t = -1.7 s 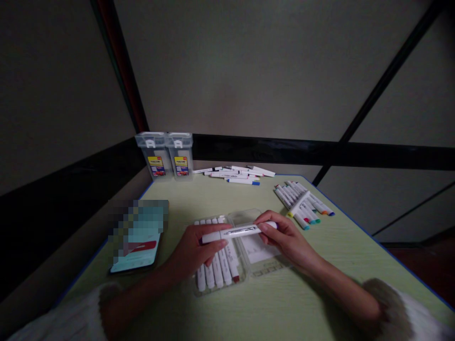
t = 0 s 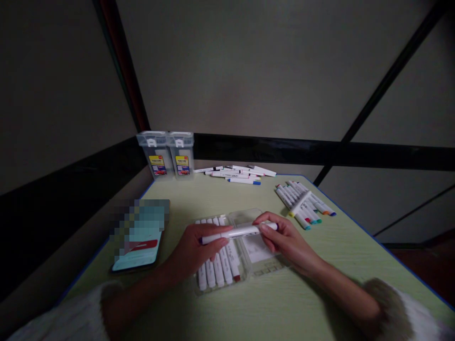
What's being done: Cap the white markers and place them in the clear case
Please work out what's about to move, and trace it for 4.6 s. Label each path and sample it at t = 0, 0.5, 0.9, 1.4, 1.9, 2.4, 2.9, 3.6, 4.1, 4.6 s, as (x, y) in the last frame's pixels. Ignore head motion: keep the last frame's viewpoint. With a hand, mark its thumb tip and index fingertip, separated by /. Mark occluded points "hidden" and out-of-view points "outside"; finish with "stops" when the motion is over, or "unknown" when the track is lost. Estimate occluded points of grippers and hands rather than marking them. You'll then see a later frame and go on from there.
right hand: (259, 225)/(255, 229) (260, 221)/(265, 238) (258, 223)/(261, 236) (257, 231)/(256, 230) (257, 234)/(258, 231) (256, 231)/(256, 231) (258, 225)/(256, 232) (256, 225)/(255, 231) (259, 221)/(260, 233) (256, 232)/(257, 230)

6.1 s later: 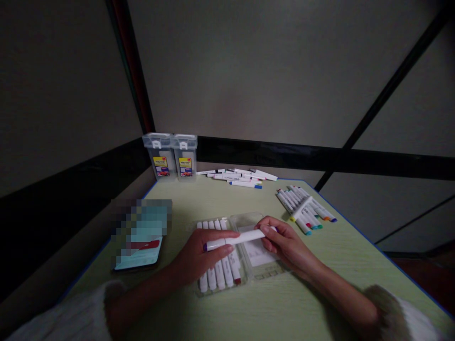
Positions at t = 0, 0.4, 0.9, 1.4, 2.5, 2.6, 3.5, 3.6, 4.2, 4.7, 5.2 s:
left hand: (231, 249)/(239, 238) (231, 246)/(237, 235) (230, 244)/(237, 236) (229, 243)/(236, 233) (228, 237)/(233, 234) (229, 240)/(235, 233) (230, 251)/(237, 234) (230, 251)/(238, 234) (229, 250)/(235, 234) (229, 246)/(236, 234) (222, 223)/(234, 236)
right hand: (260, 225)/(261, 236) (260, 230)/(258, 233) (260, 232)/(258, 234) (258, 234)/(254, 231) (258, 234)/(255, 232) (257, 234)/(254, 233) (263, 222)/(257, 235) (261, 224)/(258, 235) (259, 230)/(255, 232) (258, 235)/(255, 234) (256, 240)/(256, 235)

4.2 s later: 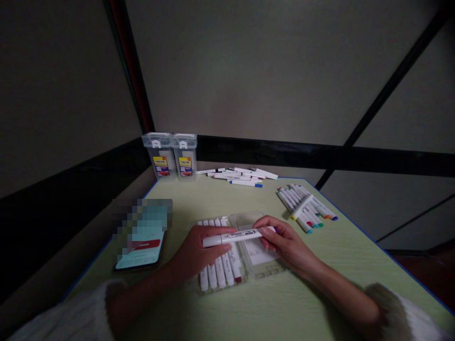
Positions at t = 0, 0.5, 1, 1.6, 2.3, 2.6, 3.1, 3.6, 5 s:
left hand: (229, 248)/(235, 233) (229, 244)/(236, 232) (222, 222)/(234, 234) (228, 229)/(235, 233) (226, 232)/(234, 231) (228, 240)/(236, 233) (226, 230)/(233, 241) (225, 228)/(228, 246) (228, 241)/(236, 232)
right hand: (259, 229)/(255, 231) (258, 233)/(255, 232) (256, 238)/(256, 233) (257, 236)/(257, 233) (257, 237)/(257, 232) (257, 235)/(258, 232) (256, 238)/(257, 232) (257, 241)/(256, 234) (258, 235)/(257, 233)

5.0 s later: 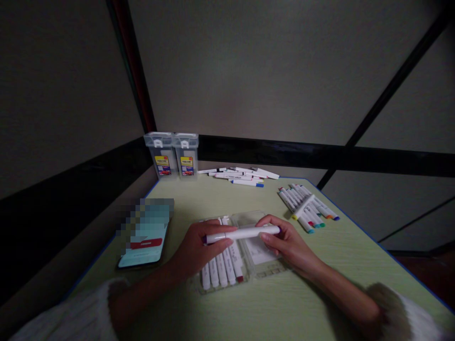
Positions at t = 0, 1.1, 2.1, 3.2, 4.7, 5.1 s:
left hand: (230, 241)/(238, 231) (233, 245)/(240, 235) (229, 233)/(236, 228) (232, 245)/(241, 234) (228, 232)/(236, 228) (230, 241)/(240, 232)

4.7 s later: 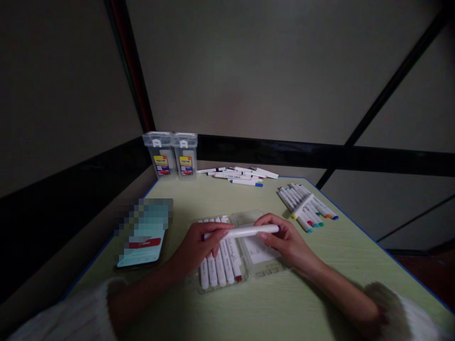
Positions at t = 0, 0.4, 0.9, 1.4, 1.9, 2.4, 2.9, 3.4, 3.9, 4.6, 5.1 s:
white marker with purple ends: (242, 231) (241, 232) (241, 232) (241, 231) (240, 231) (244, 234) (241, 232) (233, 247) (237, 242) stops
left hand: (226, 231)/(235, 228) (229, 241)/(239, 232) (227, 243)/(234, 231) (225, 241)/(235, 232) (227, 241)/(235, 232) (231, 251)/(240, 233) (235, 261)/(242, 227) (236, 254)/(241, 262) (229, 250)/(244, 244) stops
right hand: (259, 234)/(257, 230) (258, 231)/(258, 231) (258, 231)/(258, 229) (260, 225)/(259, 230) (260, 227)/(258, 229) (262, 222)/(264, 216) (256, 237)/(251, 208) (244, 266)/(224, 239) (245, 264)/(233, 244) (251, 276)/(237, 252) (253, 287)/(235, 257)

